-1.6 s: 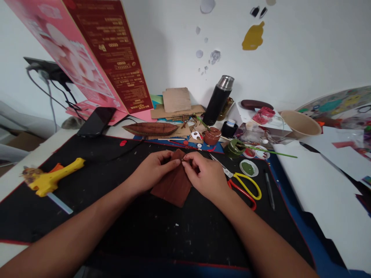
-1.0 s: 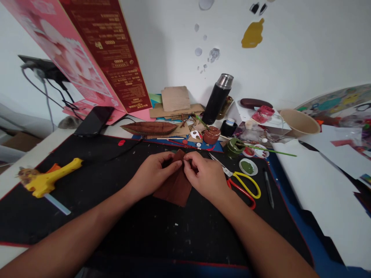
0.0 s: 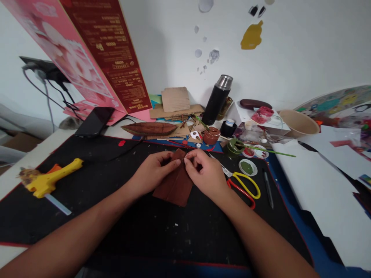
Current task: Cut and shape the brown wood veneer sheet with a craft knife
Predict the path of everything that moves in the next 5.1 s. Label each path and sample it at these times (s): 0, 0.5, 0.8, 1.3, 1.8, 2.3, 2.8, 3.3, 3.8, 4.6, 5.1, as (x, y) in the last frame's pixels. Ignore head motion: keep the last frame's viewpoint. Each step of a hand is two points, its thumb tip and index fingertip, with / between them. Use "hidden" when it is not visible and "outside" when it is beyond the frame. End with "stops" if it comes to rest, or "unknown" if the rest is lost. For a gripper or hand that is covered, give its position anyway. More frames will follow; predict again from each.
brown wood veneer sheet: (174, 183) (175, 180) (175, 179) (176, 183) (179, 175) (184, 144) (194, 145) (194, 146) (194, 148) (191, 150) (188, 149)
left hand: (185, 161)/(182, 165) (183, 159)/(182, 161) (183, 159)/(182, 162) (178, 150)/(179, 157) (175, 151)/(171, 156) (172, 147)/(166, 145) (184, 160)/(178, 158) (181, 159)/(178, 162) (179, 161)/(177, 166) (178, 163)/(174, 167) (177, 162)/(171, 169)
right hand: (187, 161)/(186, 160) (188, 160)/(187, 160) (188, 159)/(187, 160) (182, 165)/(180, 165) (188, 158)/(187, 159) (189, 156)/(187, 155) (187, 157)/(186, 158) (185, 160)/(185, 163) (184, 161)/(184, 162) (183, 164)/(183, 166) (180, 163)/(182, 166)

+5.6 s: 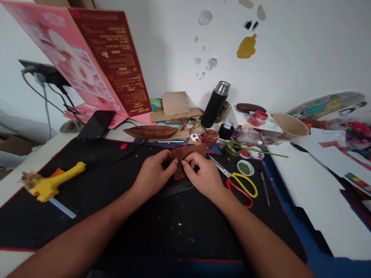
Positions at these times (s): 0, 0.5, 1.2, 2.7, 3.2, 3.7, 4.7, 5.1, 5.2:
brown wood veneer sheet: (188, 151) (167, 142) (155, 152) (167, 153) stops
dark green craft knife: hidden (191, 160) (191, 160) (191, 152) (187, 156) (183, 159) (183, 165) (181, 162) (181, 163)
metal ruler: (173, 190) (173, 190) (173, 190) (164, 188) (180, 190) (166, 198) stops
left hand: (177, 159)/(173, 164) (162, 143)/(158, 146) (144, 162)/(149, 158) (167, 178)/(171, 168) (171, 199)/(184, 195) (160, 166)/(167, 160) (156, 164)/(164, 161) stops
right hand: (184, 163)/(185, 165) (173, 183)/(175, 178) (187, 166)/(185, 155) (197, 149)/(193, 148) (191, 155)/(188, 156) (187, 157)/(183, 159) (188, 169)/(183, 165) (185, 166)/(180, 162) (185, 166)/(181, 162)

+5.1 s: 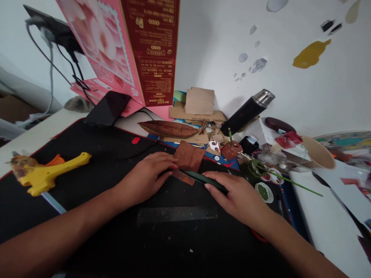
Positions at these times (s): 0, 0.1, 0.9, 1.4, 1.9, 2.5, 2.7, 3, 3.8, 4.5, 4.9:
left hand: (173, 171)/(180, 169) (172, 171)/(178, 169) (172, 170)/(177, 169) (172, 171)/(176, 169) (172, 172)/(178, 170) (178, 191)/(186, 189) (179, 190)/(184, 188) (179, 189)/(186, 188) (180, 188)/(184, 186) stops

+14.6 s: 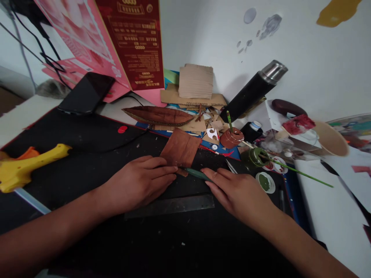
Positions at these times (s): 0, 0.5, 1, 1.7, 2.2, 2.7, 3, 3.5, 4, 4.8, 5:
dark green craft knife: (199, 175) (197, 176) (196, 177) (200, 178) (197, 176) (205, 179) (202, 162) (205, 153) (202, 155) stops
left hand: (170, 182)/(177, 177) (170, 182)/(177, 178) (171, 182)/(177, 179) (170, 182)/(178, 178) (169, 183)/(179, 178) (170, 183)/(178, 178) (168, 184)/(178, 179) (166, 169)/(176, 164) (176, 167)/(178, 165) (177, 164)/(175, 165) (177, 162)/(174, 163)
right hand: (210, 183)/(201, 171) (208, 184)/(200, 171) (208, 187)/(200, 174) (209, 188)/(201, 174) (207, 185)/(199, 172) (210, 187)/(202, 175) (206, 169)/(201, 157) (208, 158)/(207, 149) (208, 162)/(206, 155) (188, 178)/(182, 175) (187, 178)/(182, 175)

